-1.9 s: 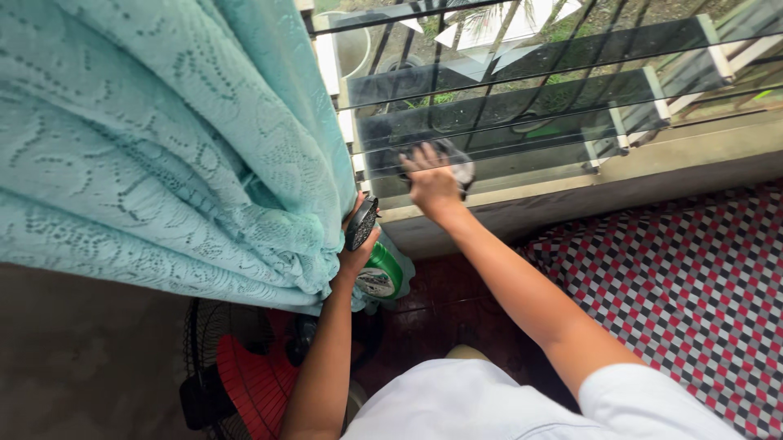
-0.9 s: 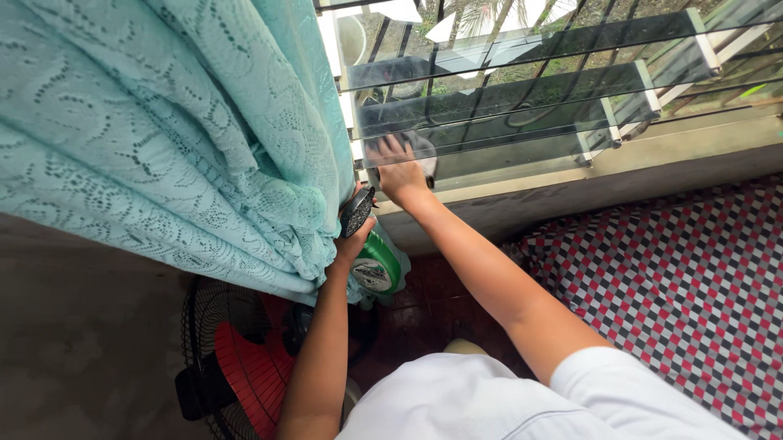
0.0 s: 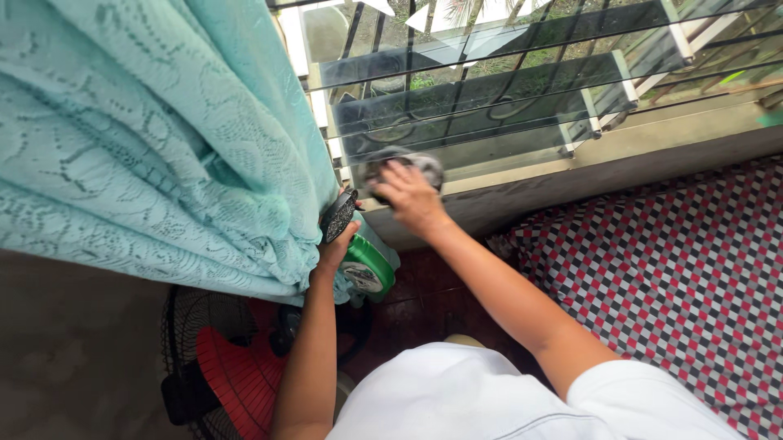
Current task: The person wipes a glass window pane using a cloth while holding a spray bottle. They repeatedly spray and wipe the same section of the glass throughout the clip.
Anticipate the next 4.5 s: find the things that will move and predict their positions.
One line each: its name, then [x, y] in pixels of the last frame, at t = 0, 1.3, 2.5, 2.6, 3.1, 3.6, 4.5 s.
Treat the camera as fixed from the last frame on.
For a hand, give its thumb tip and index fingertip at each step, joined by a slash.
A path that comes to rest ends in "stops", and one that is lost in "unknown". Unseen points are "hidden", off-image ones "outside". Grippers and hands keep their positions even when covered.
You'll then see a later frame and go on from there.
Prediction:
green spray bottle: [357, 251] [358, 253] [379, 245] [378, 244] [370, 248] [374, 248] [381, 256]
gray and black cloth: [407, 172] [389, 174] [565, 146] [535, 154] [385, 150] [380, 142] [396, 152]
turquoise lace curtain: [181, 149] [191, 150] [209, 153] [205, 152] [171, 156] [156, 146] [209, 152]
left hand: [357, 225]/[345, 192] [356, 227]/[355, 208] [363, 214]/[362, 196] [365, 215]/[364, 196] [361, 220]/[358, 196] [364, 225]/[350, 191] [382, 230]/[365, 193]
right hand: [394, 197]/[375, 184] [364, 203]/[351, 186] [546, 154]/[540, 136] [506, 162]/[494, 150] [359, 162]/[343, 142] [360, 164]/[343, 145] [375, 173]/[363, 163]

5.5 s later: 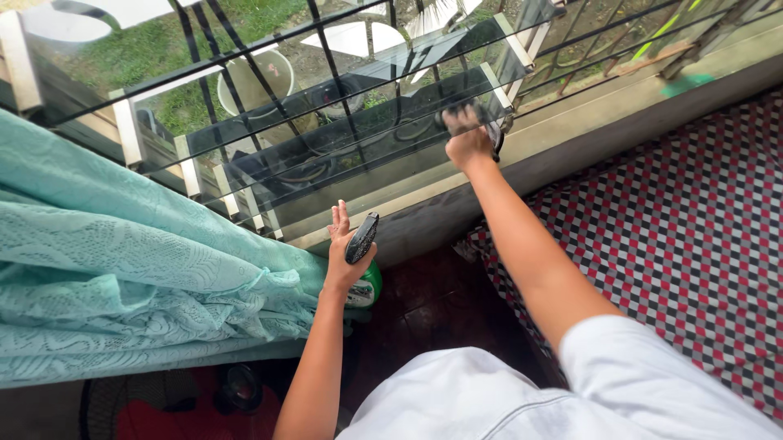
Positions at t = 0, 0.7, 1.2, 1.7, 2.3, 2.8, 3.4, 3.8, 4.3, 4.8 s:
green spray bottle: [363, 266] [366, 268] [370, 266] [369, 266] [367, 266] [364, 265] [324, 280] [321, 290] [315, 297] [328, 292]
gray and black cloth: [472, 125] [461, 133] [470, 132] [479, 126] [466, 127] [443, 153] [339, 186] [465, 136] [347, 185] [320, 196]
turquoise lace curtain: [135, 263] [135, 263] [135, 263] [135, 263] [135, 263] [135, 263] [76, 238] [64, 248] [47, 258] [74, 244]
left hand: [372, 246]/[373, 234] [374, 247]/[372, 236] [378, 245]/[376, 233] [376, 248]/[375, 237] [373, 249]/[372, 236] [370, 244]/[367, 235] [322, 261]/[310, 243] [320, 270]/[269, 245] [315, 277]/[306, 261] [331, 270]/[322, 252]
right hand: [451, 133]/[443, 114] [424, 135]/[429, 111] [442, 135]/[441, 117] [457, 132]/[450, 122] [441, 137]/[433, 121] [426, 174]/[412, 165] [335, 206]/[315, 200] [429, 139]/[430, 119] [349, 210]/[323, 204] [307, 216]/[288, 212]

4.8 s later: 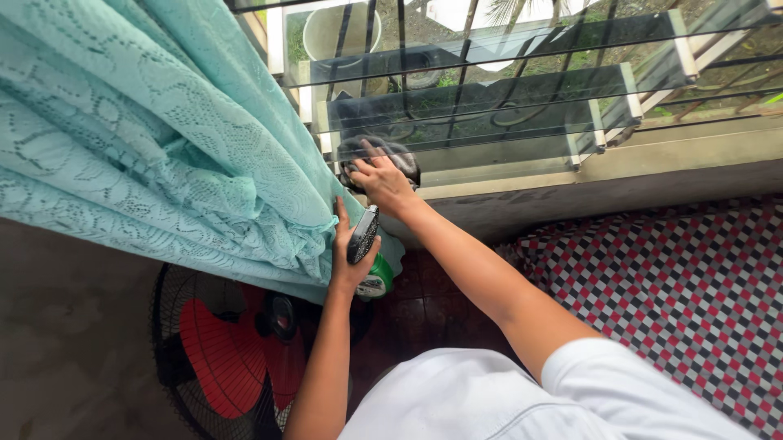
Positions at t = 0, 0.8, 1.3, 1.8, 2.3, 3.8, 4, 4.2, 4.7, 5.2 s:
green spray bottle: [371, 259] [389, 250] [399, 248] [401, 245] [407, 245] [375, 258] [373, 254] [370, 258] [362, 261] [377, 263]
gray and black cloth: [384, 164] [418, 149] [544, 140] [551, 129] [456, 146] [392, 152] [390, 154] [515, 141] [378, 146] [384, 152]
turquoise lace curtain: [177, 147] [185, 158] [185, 158] [185, 158] [185, 158] [166, 158] [170, 159] [160, 159] [162, 153] [170, 158]
left hand: [379, 239]/[374, 219] [403, 231]/[396, 215] [412, 229]/[409, 215] [413, 226]/[408, 217] [417, 223]/[411, 221] [382, 236]/[344, 204] [378, 233]/[342, 200] [375, 233]/[336, 200] [368, 238]/[356, 217] [382, 240]/[354, 212]
right hand: [366, 181]/[349, 172] [402, 165]/[389, 158] [515, 127]/[530, 107] [526, 132]/[513, 116] [441, 160]/[427, 150] [364, 157]/[356, 137] [381, 166]/[365, 156] [490, 151]/[475, 136] [354, 159]/[341, 141] [359, 163]/[345, 145]

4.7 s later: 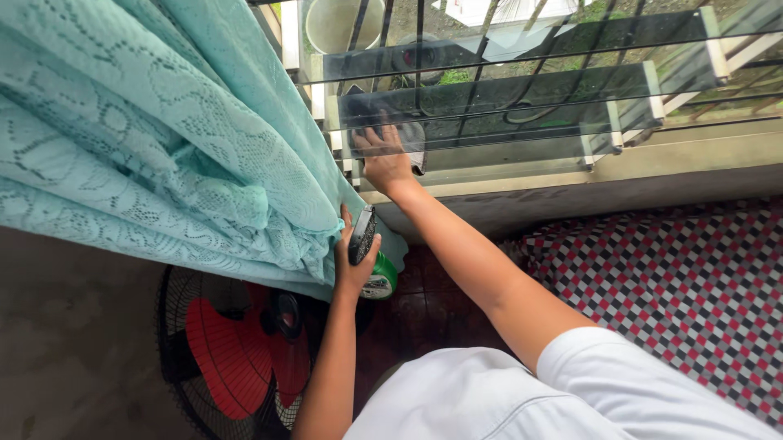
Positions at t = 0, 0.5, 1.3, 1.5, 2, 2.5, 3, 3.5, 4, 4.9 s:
green spray bottle: [372, 260] [387, 263] [385, 260] [397, 254] [399, 260] [401, 251] [409, 250] [414, 242] [426, 238] [413, 244]
gray and black cloth: [391, 143] [397, 149] [385, 142] [471, 139] [471, 146] [591, 141] [499, 153] [504, 140] [581, 137] [546, 150]
turquoise lace curtain: [174, 147] [182, 152] [175, 150] [220, 167] stops
left hand: [379, 237]/[367, 215] [393, 240]/[365, 210] [392, 238]/[366, 209] [407, 232]/[398, 223] [410, 238]/[400, 218] [411, 230]/[398, 210] [420, 228]/[408, 207] [427, 221]/[420, 208] [440, 218]/[435, 209] [427, 224]/[422, 213]
right hand: [366, 155]/[354, 137] [371, 160]/[357, 141] [368, 155]/[355, 139] [447, 152]/[435, 132] [440, 143]/[441, 122] [563, 145]/[551, 133] [487, 170]/[471, 158] [484, 151]/[483, 126] [543, 129]/[549, 105] [526, 160]/[513, 150]

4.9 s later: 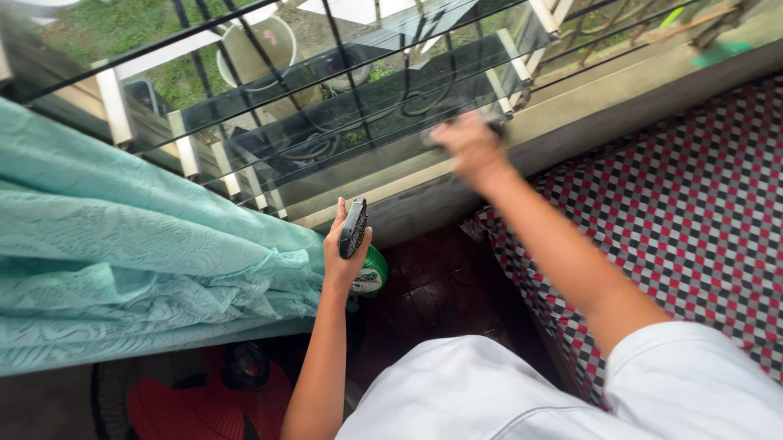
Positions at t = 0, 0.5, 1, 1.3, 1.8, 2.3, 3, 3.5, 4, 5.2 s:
green spray bottle: [362, 253] [352, 255] [342, 275] [334, 274] [336, 283] [325, 277] [322, 276] [338, 273] [338, 273] [343, 279]
gray and black cloth: [470, 127] [402, 150] [420, 138] [372, 155] [404, 148] [469, 125] [404, 149] [363, 156] [511, 99] [346, 158]
turquoise lace curtain: [135, 251] [135, 251] [95, 224] [101, 216] [89, 225] [93, 224] [82, 234] [78, 227] [70, 235] [39, 236]
left hand: [370, 231]/[364, 221] [358, 232]/[340, 212] [342, 250]/[311, 226] [334, 251]/[305, 227] [333, 259]/[302, 236] [323, 254]/[293, 232] [320, 251]/[290, 229] [337, 252]/[305, 230] [338, 248]/[304, 226] [343, 255]/[322, 240]
right hand: [454, 142]/[440, 136] [397, 169]/[378, 158] [389, 145]/[385, 123] [375, 169]/[352, 169] [380, 166]/[372, 148] [448, 148]/[428, 138] [397, 168]/[375, 166] [345, 175]/[328, 168] [476, 111]/[465, 87] [318, 170]/[313, 155]

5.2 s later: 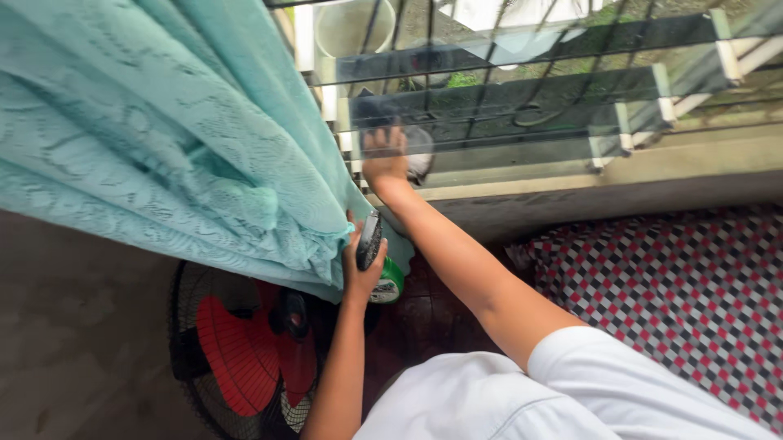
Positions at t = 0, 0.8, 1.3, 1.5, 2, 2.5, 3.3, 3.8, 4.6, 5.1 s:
green spray bottle: [379, 264] [427, 246] [434, 247] [435, 248] [434, 250] [422, 256] [403, 262] [386, 268] [345, 263] [368, 261]
gray and black cloth: [403, 149] [463, 153] [579, 139] [575, 138] [571, 137] [565, 148] [555, 130] [389, 157] [388, 159] [446, 151]
turquoise lace curtain: [181, 144] [294, 175] [294, 175] [294, 175] [294, 175] [294, 175] [294, 175] [236, 159] [188, 166] [215, 149]
left hand: [385, 241]/[367, 221] [438, 226]/[434, 208] [445, 226]/[440, 209] [448, 226]/[443, 215] [448, 231]/[443, 219] [434, 235]/[429, 222] [413, 241]/[406, 243] [390, 243]/[370, 216] [343, 237]/[305, 223] [368, 234]/[333, 212]
right hand: [372, 154]/[372, 138] [450, 166]/[439, 150] [551, 125]/[558, 105] [549, 143]/[552, 114] [544, 120]/[554, 107] [547, 145]/[547, 127] [522, 139]/[513, 122] [378, 176]/[358, 169] [387, 185]/[366, 180] [436, 174]/[406, 165]

